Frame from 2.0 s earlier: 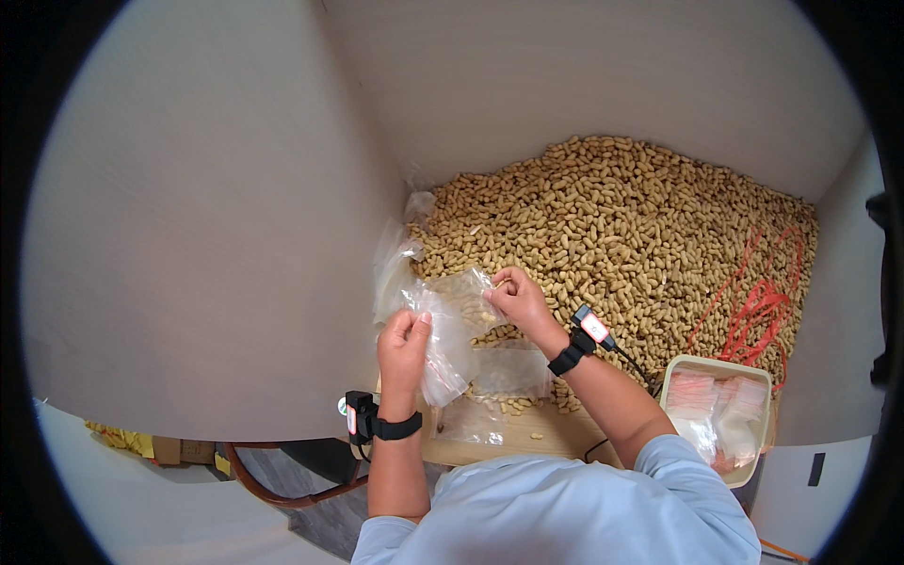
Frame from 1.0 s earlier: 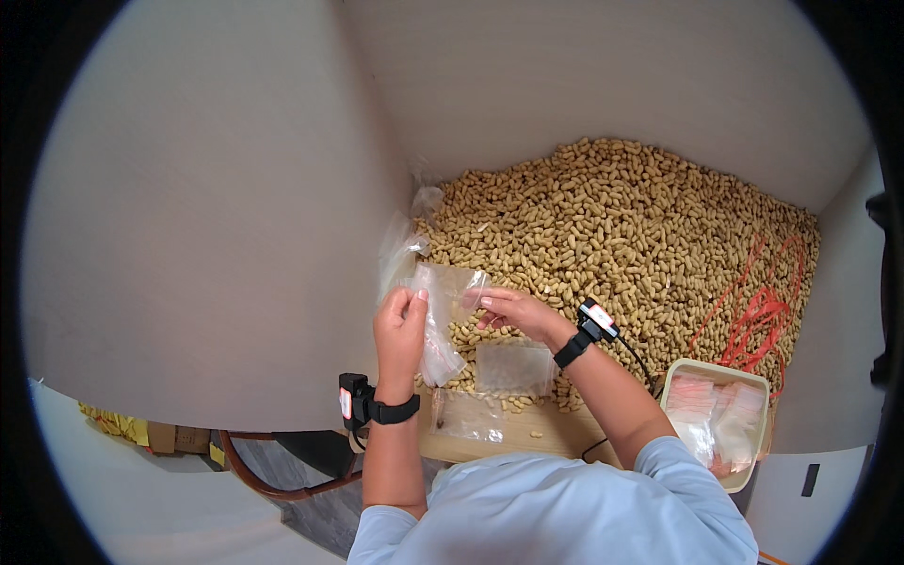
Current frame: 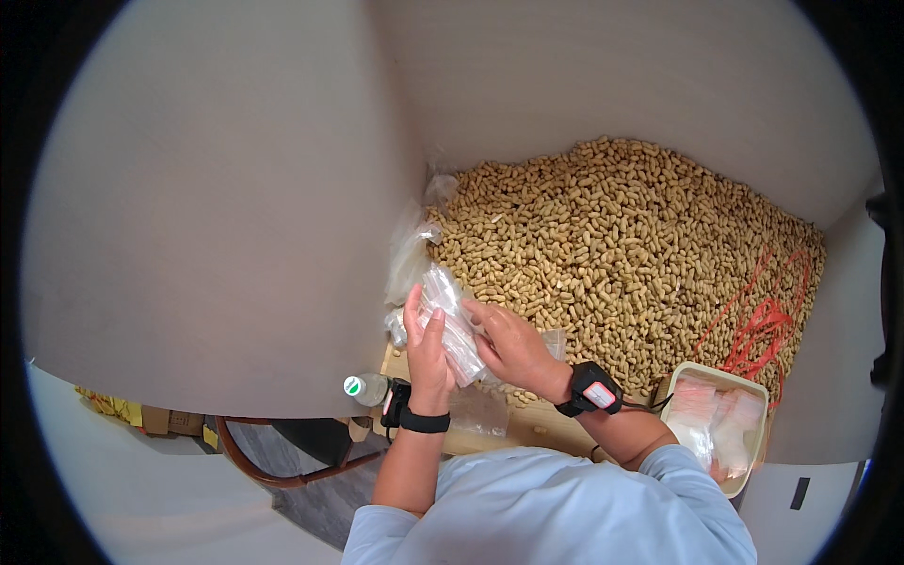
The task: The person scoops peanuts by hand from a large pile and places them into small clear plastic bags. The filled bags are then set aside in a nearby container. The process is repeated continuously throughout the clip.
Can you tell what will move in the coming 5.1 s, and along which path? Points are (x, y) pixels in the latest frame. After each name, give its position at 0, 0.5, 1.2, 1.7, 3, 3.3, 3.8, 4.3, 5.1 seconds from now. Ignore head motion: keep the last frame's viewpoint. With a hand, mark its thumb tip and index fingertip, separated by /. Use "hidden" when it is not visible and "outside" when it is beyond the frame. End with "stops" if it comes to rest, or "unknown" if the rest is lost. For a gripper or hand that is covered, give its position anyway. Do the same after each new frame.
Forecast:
stack of clear zip bags: (452, 325) (447, 327) (431, 352) (441, 355) (478, 363) (470, 335) (447, 326) (451, 327) (437, 329)
clear zip bag: (548, 347) (548, 347) (548, 347) (517, 358) (467, 315) (491, 293) (456, 271) stops
peanut in shell: hidden (454, 363) (440, 382) (453, 387) hidden (482, 361) (480, 356) (477, 352) (475, 363)
left hand: (439, 312)/(422, 287) (429, 330)/(421, 314) (412, 355)/(407, 340) (430, 360)/(425, 345) (473, 342)/(478, 325) (456, 347)/(455, 319) (439, 340)/(437, 314) (458, 343)/(445, 319) (442, 341)/(430, 318)
right hand: (483, 335)/(469, 300) (507, 340)/(499, 311) (552, 353)/(558, 333) (561, 348)/(574, 340) (488, 354)/(470, 323) (509, 301)/(500, 273) (469, 362)/(467, 339) (487, 344)/(489, 340) (482, 357)/(480, 347)

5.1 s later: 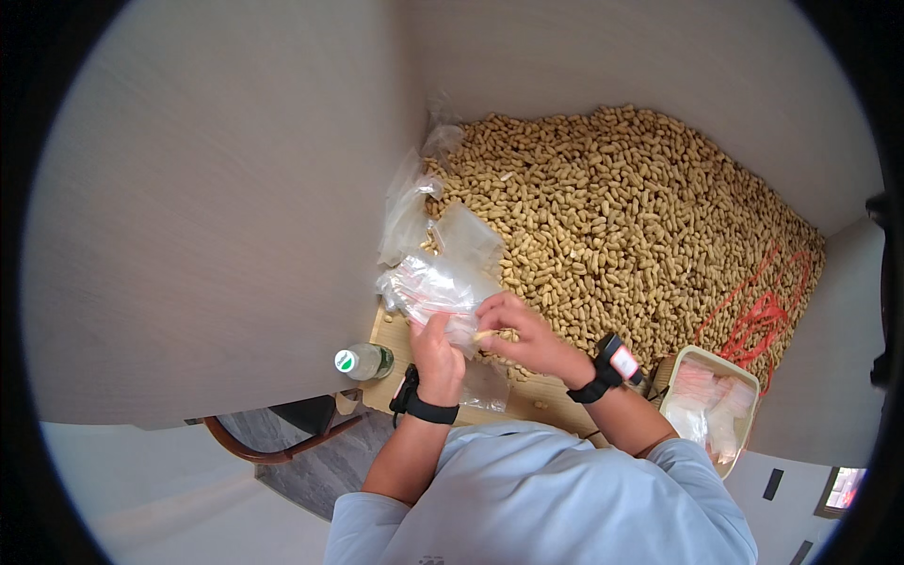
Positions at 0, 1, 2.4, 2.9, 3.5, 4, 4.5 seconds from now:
stack of clear zip bags: (441, 297) (433, 326) (441, 304) (397, 331) (387, 357) (392, 360) (394, 363)
left hand: (445, 310)/(431, 284) (417, 329)/(406, 309) (425, 312)/(414, 288) (385, 344)/(369, 316) (382, 380)/(361, 352) (388, 385)/(360, 358) (390, 393)/(362, 363)
right hand: (491, 331)/(489, 320) (490, 252)/(463, 230) (514, 355)/(504, 332) (537, 400)/(534, 393) (519, 432)/(512, 425) (549, 427)/(539, 417) (558, 409)/(555, 401)

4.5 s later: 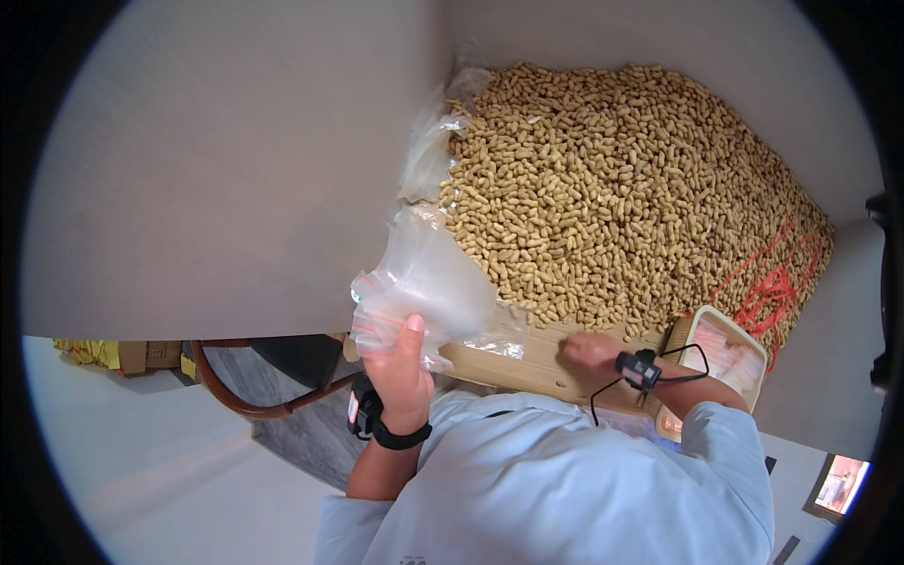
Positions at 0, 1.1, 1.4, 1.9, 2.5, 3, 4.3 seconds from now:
stack of clear zip bags: (421, 290) (466, 267) (505, 281) (482, 286) (462, 290) (472, 292) (473, 256)
clear zip bag: (494, 331) (580, 247) (540, 297) (521, 273) (514, 278) stops
small pile of clear zip bags: (427, 153) (427, 153) (427, 153) (427, 153) (430, 154) (525, 181) (522, 113)
left hand: (414, 322)/(384, 289) (459, 287)/(443, 259) (503, 276)/(503, 252) (477, 279)/(468, 255) (455, 294)/(450, 276) (465, 295)/(459, 272) (461, 248)/(456, 228)
right hand: (574, 362)/(570, 354) (582, 224)/(583, 215) (530, 270)/(526, 268) (487, 228)/(496, 223) (453, 147)/(447, 144) (576, 205)/(559, 192) (511, 233)/(511, 212)

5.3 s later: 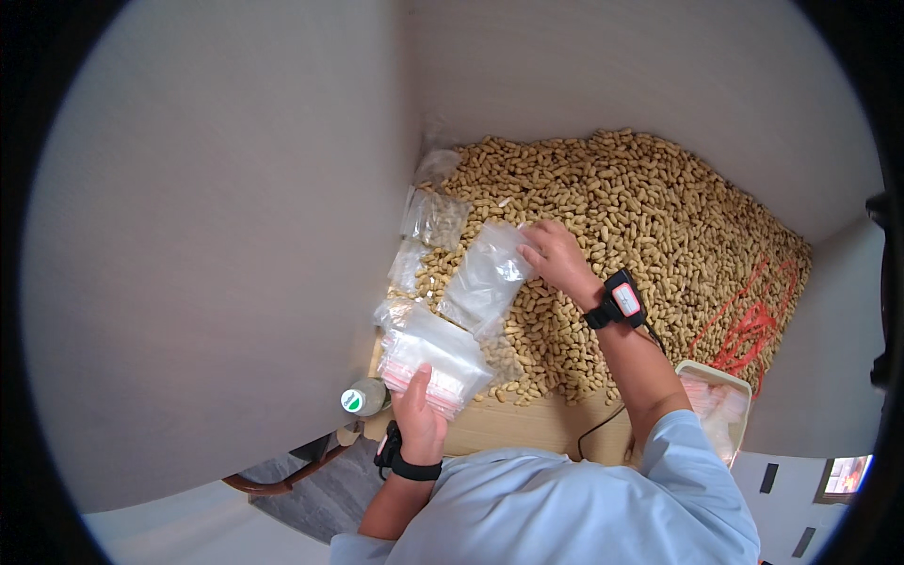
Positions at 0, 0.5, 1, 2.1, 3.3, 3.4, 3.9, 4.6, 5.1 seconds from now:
stack of clear zip bags: (432, 362) (432, 355) (431, 347) (435, 347) (428, 364) (426, 365) (416, 379) (497, 407) (461, 407)
clear zip bag: (499, 359) (499, 359) (499, 359) (499, 359) (499, 359) (497, 359) (487, 363) (526, 359) hidden
small pile of clear zip bags: (483, 280) (483, 280) (483, 280) (483, 280) (488, 267) (456, 328) hidden hidden hidden
clear zip bag: (494, 264) (523, 250) (439, 336) hidden hidden hidden hidden hidden hidden
right hand: (524, 249)/(525, 234) (547, 236)/(551, 234) (461, 390)/(445, 372) (454, 391)/(442, 367) (507, 281)/(512, 274) (477, 335)/(478, 326) (482, 329)/(472, 324) (477, 410)/(475, 404) (429, 337)/(419, 320)

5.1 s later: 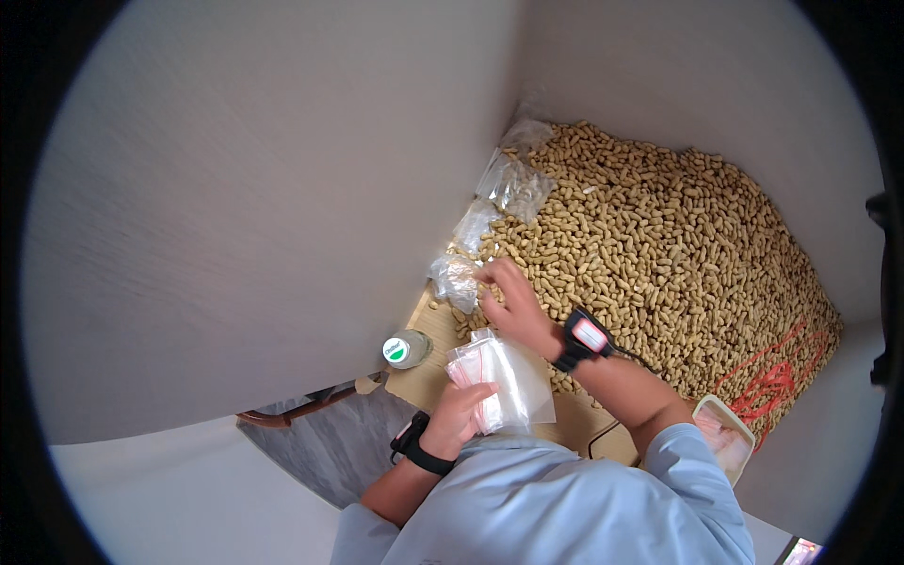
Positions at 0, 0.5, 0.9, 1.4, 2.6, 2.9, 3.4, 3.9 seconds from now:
stack of clear zip bags: (499, 383) (481, 377) (496, 380) (497, 375) (504, 346) (520, 322) (520, 328) (580, 386)
clear zip bag: (475, 226) (475, 226) (475, 226) (476, 226) (586, 232) (544, 294) hidden hidden
crumpled clear plastic bag: (455, 280) (465, 260) (456, 276) stops
left hand: (495, 386)/(498, 360) (480, 389)/(482, 364) (491, 387)/(494, 364) (491, 384)/(494, 361) (502, 355)/(502, 326) (508, 329)/(512, 304) (503, 332)/(517, 308) (556, 397)/(570, 355)
right hand: (486, 303)/(481, 283) (479, 256)/(480, 245) (473, 272)/(471, 260) (481, 247)/(478, 240) (603, 183)/(604, 179) (571, 273)/(578, 261) (536, 336)/(543, 305) (606, 371)/(587, 349)

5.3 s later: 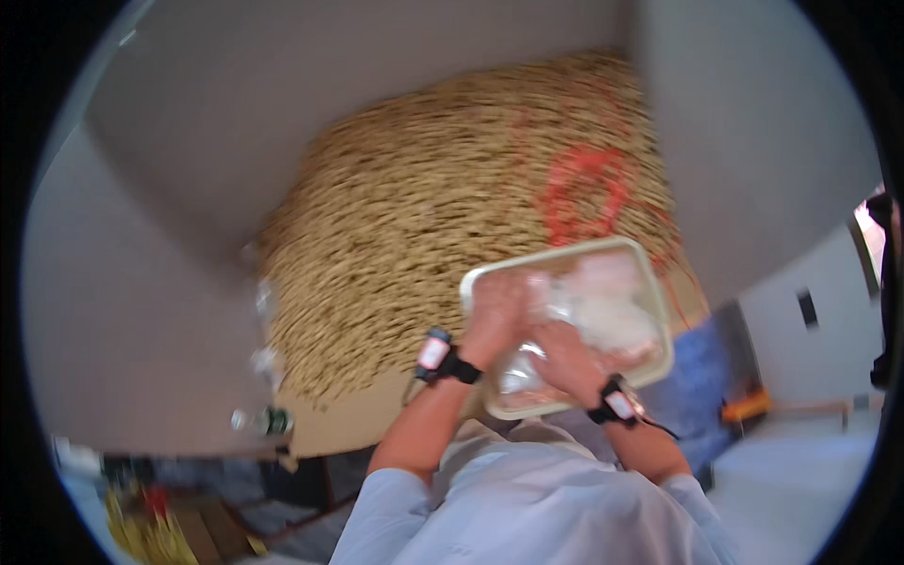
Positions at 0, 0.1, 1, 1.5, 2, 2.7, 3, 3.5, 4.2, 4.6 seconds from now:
stack of clear zip bags: (528, 332) (525, 336) (530, 308) (530, 308) (530, 308) hidden hidden hidden hidden hidden
clear zip bag: (265, 293) (265, 293) (265, 293) (265, 293) (264, 297) (287, 330) (296, 337) (302, 347) (276, 347) (273, 345)
wrinkled clear plastic bag: (254, 255) (254, 255) (254, 255) (254, 255) (254, 255) (254, 255) (253, 256) (260, 269) (278, 320) (290, 340)
left hand: (528, 315)/(527, 293) (530, 314)/(530, 292) (303, 334)/(289, 328) (320, 363)/(303, 352) (320, 369)/(302, 355) (285, 345)/(285, 338) (295, 356)/(297, 356) (306, 358)/(307, 357) (277, 344)/(272, 336) (273, 345)/(282, 339)
right hand: (539, 357)/(535, 337) (532, 356)/(527, 338) (398, 341)/(389, 335) (286, 343)/(288, 338) (275, 296)/(269, 277) (293, 335)/(293, 334) (262, 267)/(264, 259) (260, 244)/(264, 233) (275, 303)/(267, 300) (296, 326)/(281, 315)

